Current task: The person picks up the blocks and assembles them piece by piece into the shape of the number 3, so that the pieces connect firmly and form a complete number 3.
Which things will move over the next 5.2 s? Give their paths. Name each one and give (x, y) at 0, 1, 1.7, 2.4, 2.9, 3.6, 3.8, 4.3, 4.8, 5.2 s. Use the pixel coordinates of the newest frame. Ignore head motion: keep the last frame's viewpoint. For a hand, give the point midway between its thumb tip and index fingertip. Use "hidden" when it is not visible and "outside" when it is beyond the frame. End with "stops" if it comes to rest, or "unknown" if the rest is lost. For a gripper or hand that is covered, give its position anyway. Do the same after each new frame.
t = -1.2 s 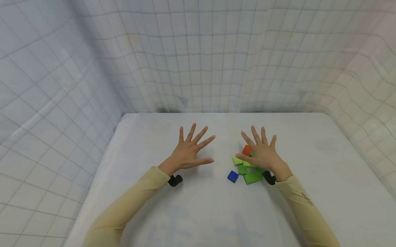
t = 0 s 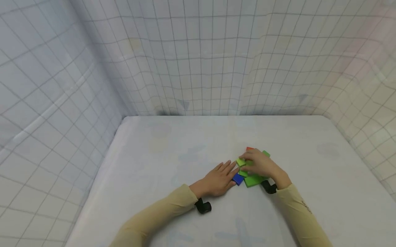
orange rectangular block: (249, 150) (232, 147) (221, 153) (218, 153) (214, 157) stops
lime square block: (241, 163) (241, 163) (241, 163) (241, 163) (241, 163) (241, 163) (240, 162) (236, 159) (230, 157) (227, 157)
left hand: (231, 175) (208, 155) (205, 152) (206, 153) (207, 156) (205, 159) stops
right hand: (234, 164) (228, 151) (219, 159) (214, 159) (213, 159) (226, 162) (231, 164) (230, 160) (222, 159) (219, 159)

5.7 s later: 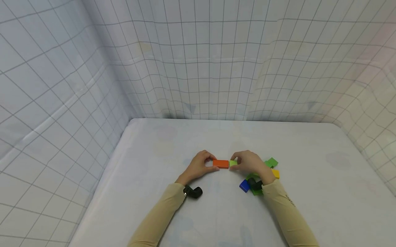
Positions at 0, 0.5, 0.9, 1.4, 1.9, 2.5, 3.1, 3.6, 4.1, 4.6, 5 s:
green square block: (249, 177) (249, 177) (249, 177) (249, 177) (250, 178) (247, 167) (246, 163) (241, 157) (237, 155) stops
right hand: (224, 165) (224, 165) (226, 163) (247, 166) (243, 176) (240, 166) (239, 163) (235, 158) (233, 157) stops

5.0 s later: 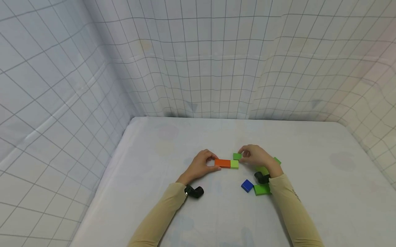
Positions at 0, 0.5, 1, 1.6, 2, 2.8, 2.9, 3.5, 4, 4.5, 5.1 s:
blue square block: (247, 186) (247, 186) (247, 186) (246, 184) (245, 181) (241, 173) stops
right hand: (233, 157) (233, 158) (241, 163) (241, 185) (239, 184) (237, 175) (236, 175) (235, 174) (236, 173) (251, 165) (254, 171)

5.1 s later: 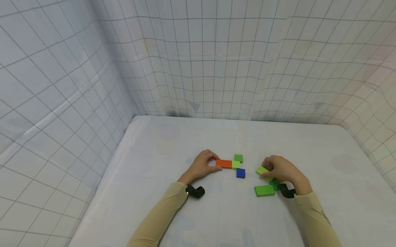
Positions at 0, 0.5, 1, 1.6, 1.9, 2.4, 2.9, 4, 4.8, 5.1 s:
green square block: hidden (270, 168) (271, 167) (263, 163) (254, 163) (254, 171) (254, 176) (245, 184) stops
right hand: (255, 173) (265, 166) (263, 167) (255, 163) (248, 163) (248, 172) (249, 179) (240, 187) stops

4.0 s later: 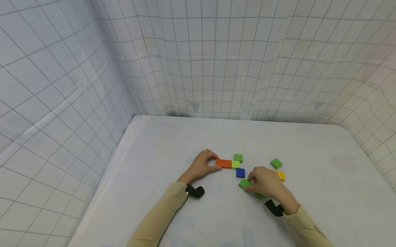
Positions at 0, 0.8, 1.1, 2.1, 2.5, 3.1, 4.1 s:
green rectangular block: (262, 196) (262, 196) (262, 196) (262, 196) (262, 196) (262, 196) (240, 202)
right hand: (240, 187) (238, 187) (238, 186) (241, 184) (258, 186) (253, 180) (235, 203)

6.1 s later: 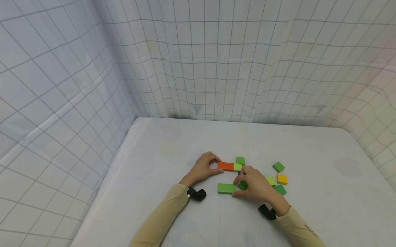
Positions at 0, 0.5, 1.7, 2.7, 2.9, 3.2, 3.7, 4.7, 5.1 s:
dark green square block: (280, 189) (280, 189) (280, 189) (280, 189) (280, 189) (278, 190) (272, 199) (230, 206) (220, 204)
right hand: (227, 191) (229, 191) (230, 190) (256, 170) (265, 176) (270, 190) (265, 202) (225, 208) (216, 206)

